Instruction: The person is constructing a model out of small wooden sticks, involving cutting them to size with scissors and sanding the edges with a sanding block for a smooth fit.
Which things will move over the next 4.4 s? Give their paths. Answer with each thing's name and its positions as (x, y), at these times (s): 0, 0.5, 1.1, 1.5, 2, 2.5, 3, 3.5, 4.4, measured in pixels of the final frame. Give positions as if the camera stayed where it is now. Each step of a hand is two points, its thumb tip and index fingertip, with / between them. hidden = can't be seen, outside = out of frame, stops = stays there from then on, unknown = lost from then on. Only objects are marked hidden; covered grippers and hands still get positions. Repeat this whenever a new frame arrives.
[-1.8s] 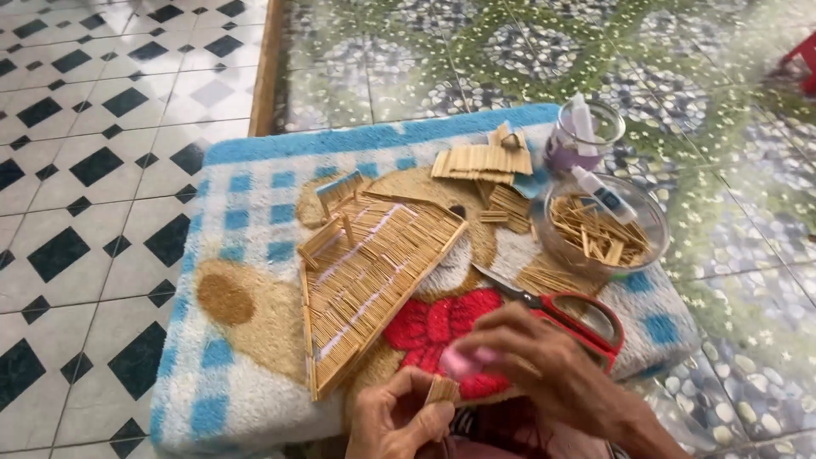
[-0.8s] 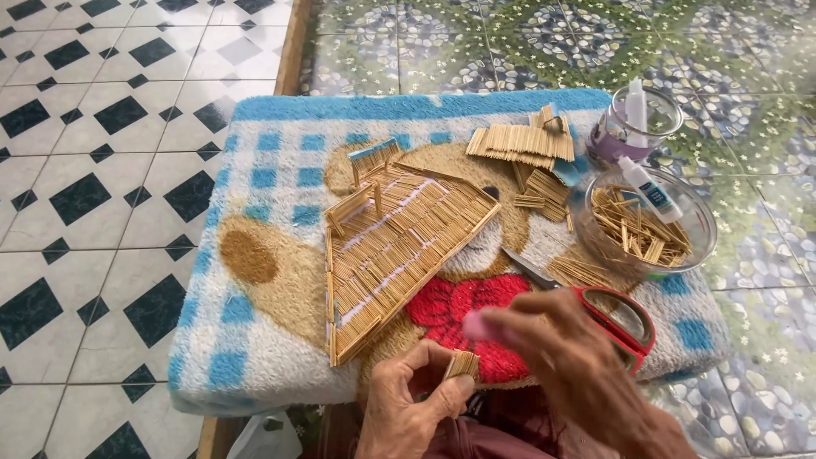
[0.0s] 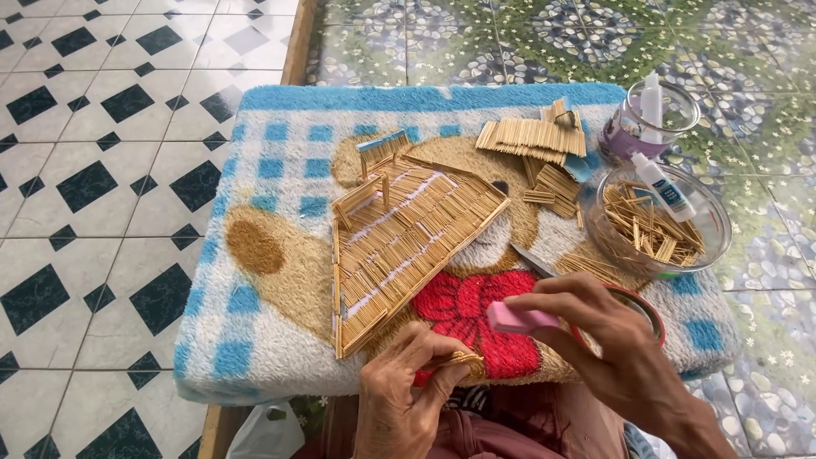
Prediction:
pink sanding block: (520, 317) (512, 313) (496, 358) (511, 342) (514, 341) (533, 341) (522, 332) (496, 301) (498, 306)
red-handled scissors: (580, 288) (580, 288) (580, 288) (580, 288) (580, 288) (580, 288) (580, 288) (580, 288) (599, 294)
small panel of wooden sticks: (462, 361) (475, 377) (476, 383) (478, 379) (450, 347) (472, 362) (472, 368) (467, 373) (471, 375)
left hand: (473, 359)/(467, 358) (488, 393)/(485, 383) (489, 393)/(490, 365) (487, 393)/(488, 376) (455, 348)/(435, 332) (488, 367)/(483, 352) (488, 380)/(482, 369) (476, 367)/(470, 362) (481, 377)/(479, 370)
right hand: (534, 342)/(512, 309) (529, 338)/(507, 311) (516, 353)/(489, 326) (526, 353)/(502, 322) (528, 349)/(493, 340) (550, 357)/(515, 333) (543, 347)/(524, 315) (509, 327)/(511, 298) (612, 327)/(604, 294)

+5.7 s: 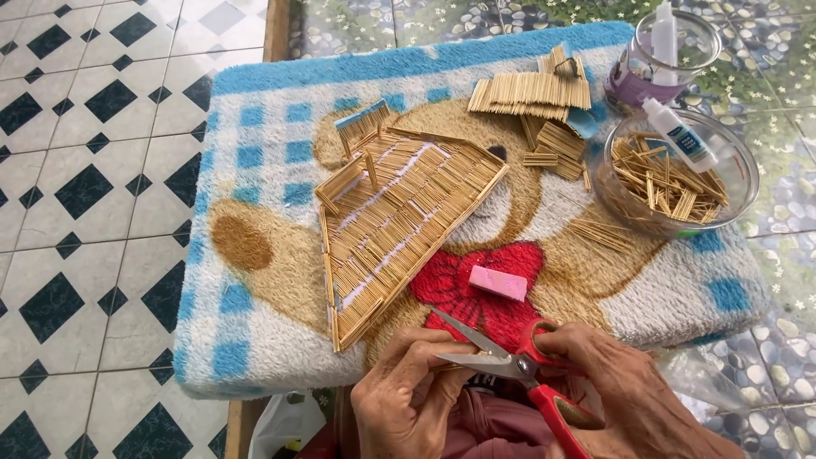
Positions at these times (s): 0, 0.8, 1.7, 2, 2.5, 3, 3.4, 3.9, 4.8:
pink sanding block: (498, 283) (498, 283) (498, 283) (498, 283) (504, 287) (518, 312) (508, 311) (500, 319) (513, 336)
red-handled scissors: (535, 374) (547, 384) (617, 250) (606, 249) stops
small panel of wooden sticks: (469, 361) (493, 363) (466, 356) (461, 355) (453, 343) (464, 350) (468, 351) (466, 357) (465, 350)
left hand: (471, 358)/(471, 353) (493, 366)/(492, 360) (479, 363)/(476, 340) (476, 353)/(464, 345) (469, 344)/(461, 337) (478, 357)/(476, 347) (486, 364)/(482, 352) (480, 361)/(482, 352) (478, 353)/(476, 341)
right hand: (541, 402)/(538, 351) (539, 403)/(554, 384) (608, 291)/(627, 254) (571, 282)/(588, 255) (508, 310)/(501, 268) (521, 332)/(496, 306) (524, 325)/(498, 299) (513, 332)/(490, 303) (521, 349)/(502, 316)

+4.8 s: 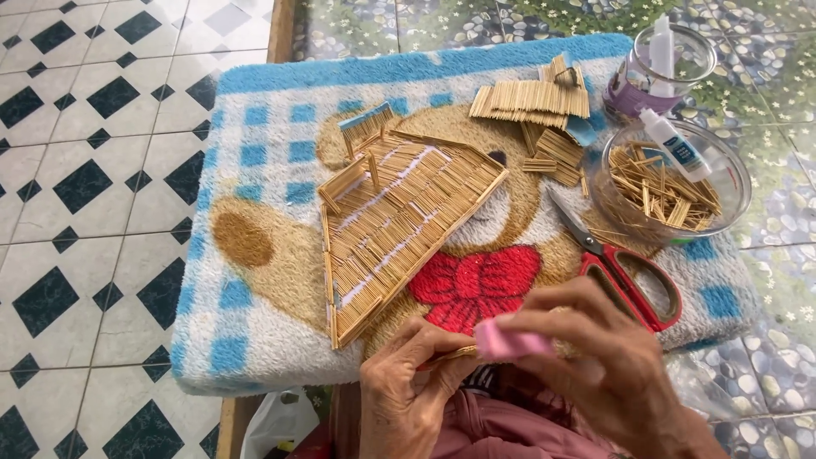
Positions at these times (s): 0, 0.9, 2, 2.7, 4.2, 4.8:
pink sanding block: (511, 340) (511, 282) (511, 282) (511, 282) (505, 306) (510, 316)
small panel of wooden sticks: (464, 353) (423, 327) (436, 334) (444, 336) (459, 349) (466, 359)
left hand: (477, 356)/(475, 344) (436, 332)/(437, 321) (450, 338)/(448, 328) (457, 342)/(455, 333) (471, 351)/(468, 346) (483, 374)/(476, 363)
right hand: (520, 353)/(501, 321) (476, 337)/(471, 323) (473, 332)/(478, 332) (537, 391)/(538, 388) (504, 331)/(490, 305) (515, 337)/(502, 314)

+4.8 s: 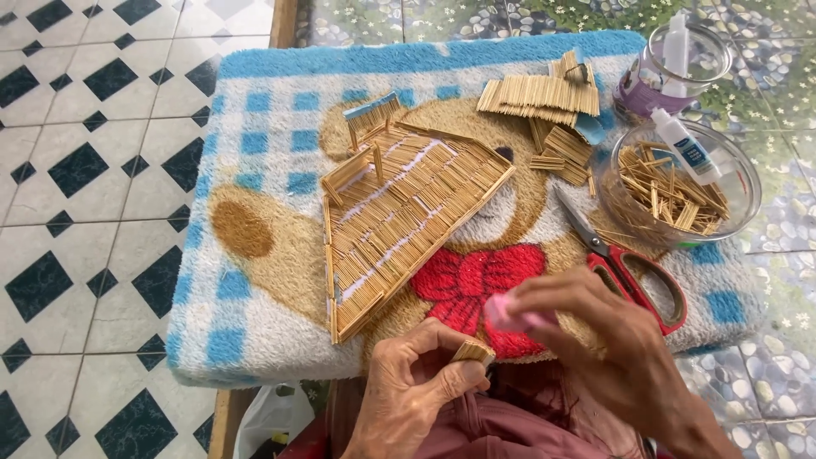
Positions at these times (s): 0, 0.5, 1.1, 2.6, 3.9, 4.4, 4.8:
pink sanding block: (518, 314) (520, 321) (498, 332) (515, 279) stops
small panel of wooden sticks: (473, 356) (467, 352) (461, 349) (460, 347) (478, 294) (384, 258) (386, 249)
left hand: (491, 371)/(483, 361) (486, 363)/(478, 352) (475, 356)/(472, 350) (473, 350)/(464, 330) (210, 139)/(225, 136) (227, 100)/(240, 102) (234, 111)/(247, 114)
right hand: (523, 334)/(512, 311) (524, 342)/(513, 315) (515, 341)/(498, 313) (505, 325)/(490, 298) (492, 299)/(478, 281) (398, 246)/(388, 246) (401, 243)/(391, 236)

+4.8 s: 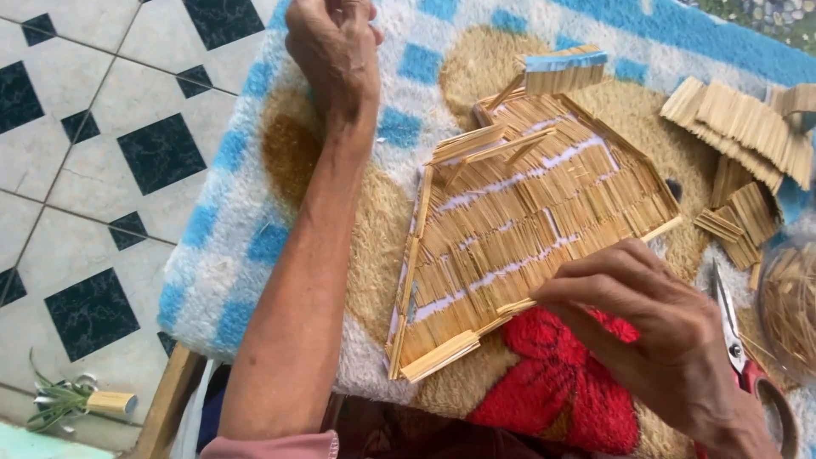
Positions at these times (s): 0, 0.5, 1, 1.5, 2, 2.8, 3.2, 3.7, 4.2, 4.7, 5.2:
small panel of wooden sticks: (523, 306) outside outside outside outside (505, 309) (496, 321) (496, 323) (497, 322) (579, 351) (548, 365)
right hand: (550, 308)/(539, 292) outside outside outside outside (537, 322)/(525, 313) (533, 333)/(512, 325) (543, 338)/(514, 327) (542, 336)/(518, 326) (639, 386)/(627, 356) (648, 401)/(647, 392)

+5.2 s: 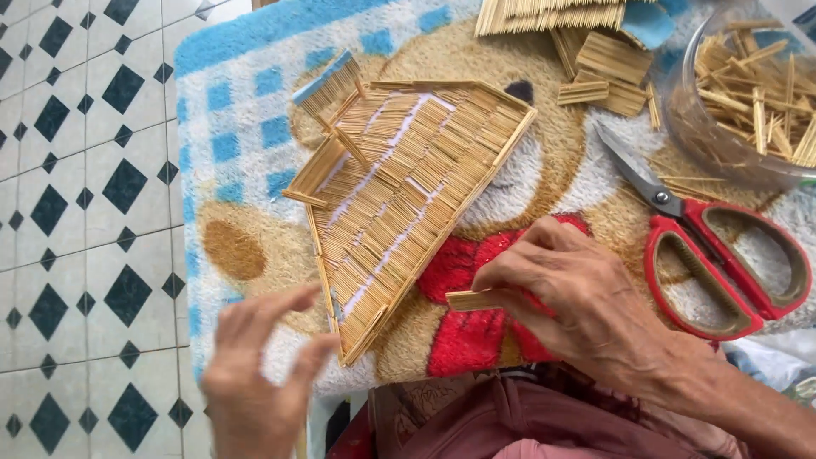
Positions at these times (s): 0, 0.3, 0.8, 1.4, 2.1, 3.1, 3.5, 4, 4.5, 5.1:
red-handled scissors: (680, 215) (680, 215) (680, 215) (680, 215) (681, 212) (717, 211) (642, 259) (650, 260) (669, 224) (642, 235)
left hand: (334, 336)/(306, 286) (391, 335)/(361, 309) (376, 320)/(368, 317) (377, 318)/(370, 313) (377, 318)/(366, 312) (379, 323)/(366, 319) (368, 321)/(359, 318) (374, 325)/(364, 320) (378, 323)/(366, 319) (377, 336)/(358, 317)
right hand: (479, 299)/(478, 292) (473, 297)/(468, 295) (477, 302)/(469, 295) (498, 286)/(494, 273) (708, 283)/(735, 236) (736, 277)/(718, 240) (688, 334)/(684, 271) (697, 337)/(694, 266) (702, 286)/(714, 233) (562, 333)/(549, 291)

